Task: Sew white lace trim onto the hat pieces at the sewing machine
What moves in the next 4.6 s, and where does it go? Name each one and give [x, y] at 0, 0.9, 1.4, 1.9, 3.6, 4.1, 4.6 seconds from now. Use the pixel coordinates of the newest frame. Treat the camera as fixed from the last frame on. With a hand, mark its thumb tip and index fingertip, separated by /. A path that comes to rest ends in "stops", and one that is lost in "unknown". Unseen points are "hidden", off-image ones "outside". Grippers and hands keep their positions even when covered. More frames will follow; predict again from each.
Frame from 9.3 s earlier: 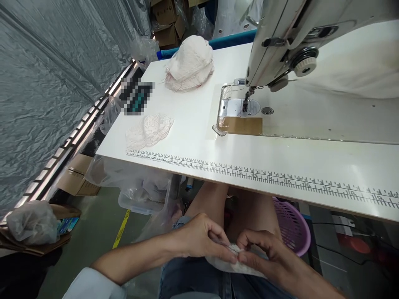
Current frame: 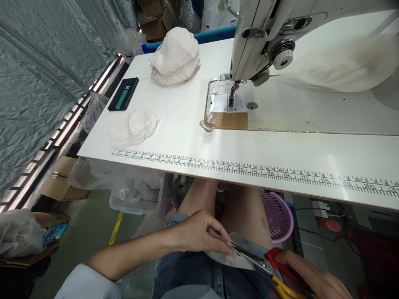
scissors with red and yellow handles: hidden hidden [257, 246] [257, 247] [262, 254] [319, 215] outside
white lace piece: [229, 257] [231, 254] [229, 258] [229, 258] [233, 261] [230, 257] [228, 246]
left hand: [238, 258]/[233, 246] [239, 253]/[235, 246] [237, 257]/[230, 249] [234, 263]/[232, 251] [238, 274]/[232, 261] [234, 268]/[228, 253] [237, 255]/[227, 242]

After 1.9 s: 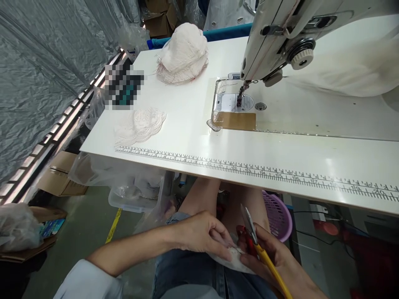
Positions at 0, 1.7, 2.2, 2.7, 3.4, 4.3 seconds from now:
scissors with red and yellow handles: [259, 248] [264, 256] [326, 220] outside stops
white lace piece: [232, 259] [235, 262] [233, 257] [230, 247] [178, 188] [168, 116]
white lace piece: hidden hidden hidden hidden [229, 216] [246, 232]
left hand: [240, 265]/[236, 252] [244, 276]/[236, 262] [240, 270]/[233, 254] [244, 257]/[231, 243] [201, 154]/[180, 172] [265, 239]/[249, 229]
right hand: [237, 260]/[247, 248] [240, 270]/[247, 252] unknown

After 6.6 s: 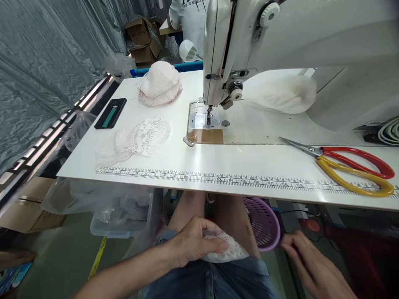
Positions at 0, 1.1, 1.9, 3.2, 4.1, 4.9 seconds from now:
white lace piece: [226, 248] [228, 249] [228, 241] [229, 252] [228, 255] [227, 245]
left hand: [238, 248]/[227, 243] [238, 252]/[233, 251] [225, 240]/[230, 244] [233, 245]/[224, 247] [237, 257]/[228, 256] [238, 253]/[226, 247]
right hand: [282, 244]/[281, 251] [269, 247]/[270, 261] [238, 245]/[234, 242] [287, 244]/[277, 237] [234, 257]/[236, 260] [237, 252]/[240, 257]

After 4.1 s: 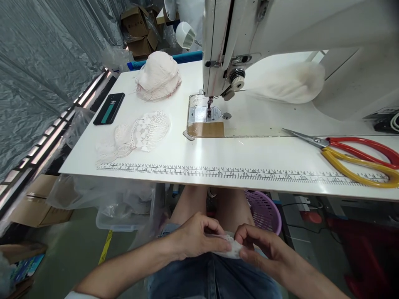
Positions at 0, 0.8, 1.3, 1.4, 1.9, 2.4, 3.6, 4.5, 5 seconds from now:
white lace piece: [229, 247] [229, 237] [229, 245] [229, 245] [227, 246] [227, 251] [180, 203] [194, 139] [193, 132]
left hand: [239, 248]/[229, 248] [239, 245]/[227, 239] [239, 249]/[228, 244] [238, 250]/[228, 244] [235, 253]/[228, 247] [234, 257]/[231, 251] [197, 181]/[192, 182] [208, 121]/[203, 119] [193, 101]/[195, 107]
right hand: [236, 248]/[237, 252] [239, 244]/[241, 248] [236, 239]/[242, 250] [236, 239]/[243, 251] [234, 243]/[243, 250] [232, 243]/[235, 254] [202, 162]/[219, 178] [226, 124]/[212, 127] [218, 125]/[211, 125]

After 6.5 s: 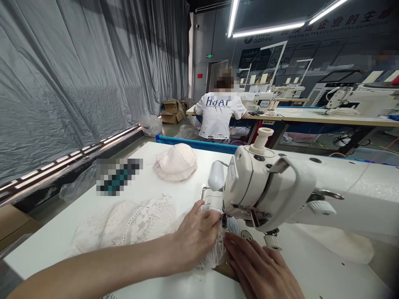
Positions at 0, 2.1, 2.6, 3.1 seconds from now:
white lace piece: [146, 219] outside hidden hidden

